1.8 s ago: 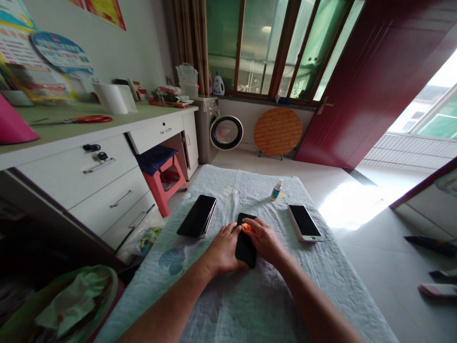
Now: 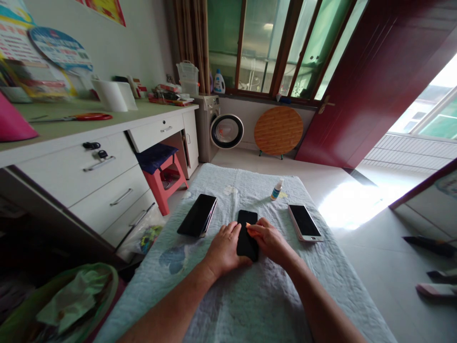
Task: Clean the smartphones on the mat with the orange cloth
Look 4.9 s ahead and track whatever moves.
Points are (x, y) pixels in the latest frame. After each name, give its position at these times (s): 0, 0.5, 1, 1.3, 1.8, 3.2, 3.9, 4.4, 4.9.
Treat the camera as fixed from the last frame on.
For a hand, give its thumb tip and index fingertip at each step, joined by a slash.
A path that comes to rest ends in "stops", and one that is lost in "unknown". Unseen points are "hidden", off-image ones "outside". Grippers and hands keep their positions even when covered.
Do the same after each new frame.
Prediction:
orange cloth: (248, 227) (247, 232) (251, 220) (240, 234) (252, 220) (253, 223) (254, 222) (255, 219) (255, 216)
right hand: (254, 234)/(246, 231) (252, 238)/(245, 240) (253, 223)/(247, 225) (245, 245)/(240, 247) (254, 223)/(249, 222) (256, 229)/(251, 226) (256, 225)/(252, 227) (256, 220)/(252, 223) (249, 209)/(247, 214)

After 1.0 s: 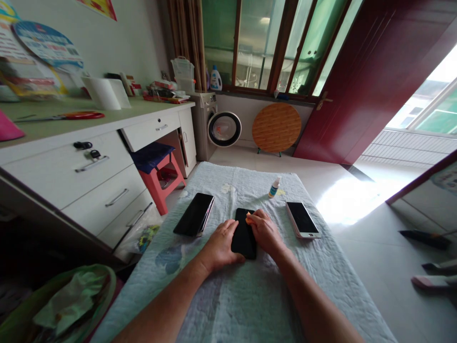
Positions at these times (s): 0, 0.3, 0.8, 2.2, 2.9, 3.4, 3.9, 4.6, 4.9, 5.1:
orange cloth: (248, 218) (237, 233) (250, 218) (251, 221) (252, 220) (252, 217) (252, 214) (252, 210) (254, 210) (245, 209)
right hand: (251, 221)/(245, 223) (242, 244)/(237, 245) (252, 221)/(247, 220) (253, 227)/(248, 224) (253, 223)/(249, 225) (253, 218)/(250, 221) (246, 207)/(245, 212) (253, 209)/(251, 213) (256, 210)/(254, 213) (247, 208)/(246, 212)

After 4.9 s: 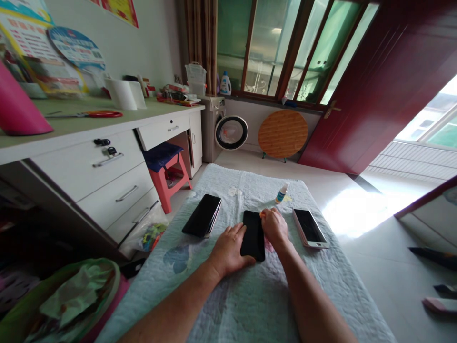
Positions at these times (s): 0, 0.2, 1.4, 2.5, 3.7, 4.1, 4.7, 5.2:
orange cloth: (261, 215) (253, 213) (253, 214) (263, 213) (249, 211) (252, 217) (258, 228) (251, 244)
left hand: (255, 262)/(249, 228) (255, 263)/(250, 229) (256, 263)/(249, 230) (256, 261)/(250, 230) (256, 262)/(250, 231) (253, 261)/(244, 215) (254, 261)/(249, 228) (254, 260)/(248, 227)
right hand: (264, 215)/(261, 218) (254, 212)/(253, 216) (255, 215)/(252, 219) (264, 213)/(262, 217) (251, 210)/(247, 213) (245, 234)/(242, 240) (262, 232)/(255, 232) (258, 247)/(249, 251)

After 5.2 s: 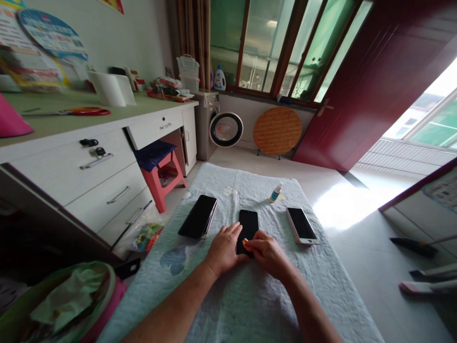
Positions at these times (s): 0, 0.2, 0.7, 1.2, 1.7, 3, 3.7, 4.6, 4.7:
orange cloth: (246, 244) (247, 237) (251, 214) (258, 224) (261, 254) (240, 210) (259, 218) (261, 251) (260, 238)
right hand: (253, 247)/(245, 251) (254, 240)/(244, 240) (254, 216)/(249, 217) (260, 226)/(258, 230) (263, 255)/(260, 262) (243, 210)/(242, 210) (261, 218)/(259, 220) (264, 251)/(261, 256) (263, 240)/(260, 242)

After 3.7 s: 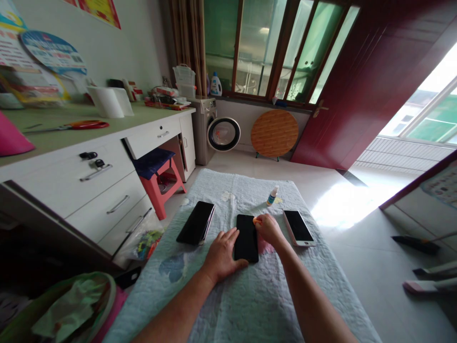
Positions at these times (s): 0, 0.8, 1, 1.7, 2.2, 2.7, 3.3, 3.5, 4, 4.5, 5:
orange cloth: (256, 222) (259, 255) (257, 242) (253, 215) (236, 214) (234, 234) (235, 222) (236, 215) (235, 236) (253, 248) (254, 250)
left hand: (250, 263)/(240, 231) (245, 261)/(241, 231) (246, 263)/(242, 232) (250, 264)/(242, 231) (245, 263)/(241, 232) (245, 262)/(230, 217) (244, 261)/(233, 217) (246, 260)/(233, 217) (247, 262)/(234, 219) (241, 261)/(243, 236) (235, 246)/(243, 236)
right hand: (258, 222)/(256, 224) (261, 255)/(259, 260) (260, 244)/(257, 246) (254, 215)/(252, 215) (240, 215)/(235, 215) (236, 236)/(235, 239) (236, 222)/(235, 225) (237, 214)/(236, 218) (239, 236)/(235, 241) (260, 251)/(253, 253) (242, 258)/(238, 262)

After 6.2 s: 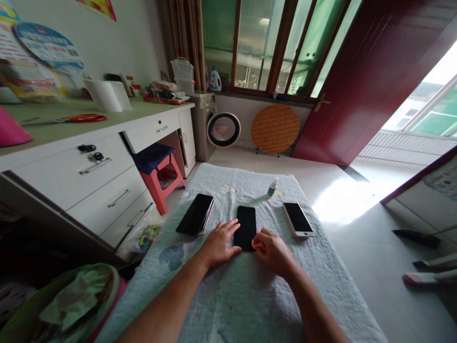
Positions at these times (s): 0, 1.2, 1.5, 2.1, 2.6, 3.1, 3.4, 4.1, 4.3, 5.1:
orange cloth: (256, 243) hidden hidden hidden hidden (257, 241) (257, 233) (255, 216) (256, 230) (251, 208)
left hand: (239, 248)/(243, 226) (235, 238)/(242, 227) (236, 239)/(242, 227) (236, 238)/(242, 227) (237, 239)/(243, 227) (239, 243)/(242, 226) (240, 252)/(242, 226) stops
right hand: (262, 251)/(255, 251) (237, 249)/(236, 252) (241, 250)/(239, 253) (243, 250)/(240, 253) (254, 251)/(250, 253) (260, 241)/(260, 245) (258, 231)/(256, 234) (257, 216)/(255, 218) (257, 230)/(256, 232) (252, 207)/(250, 208)

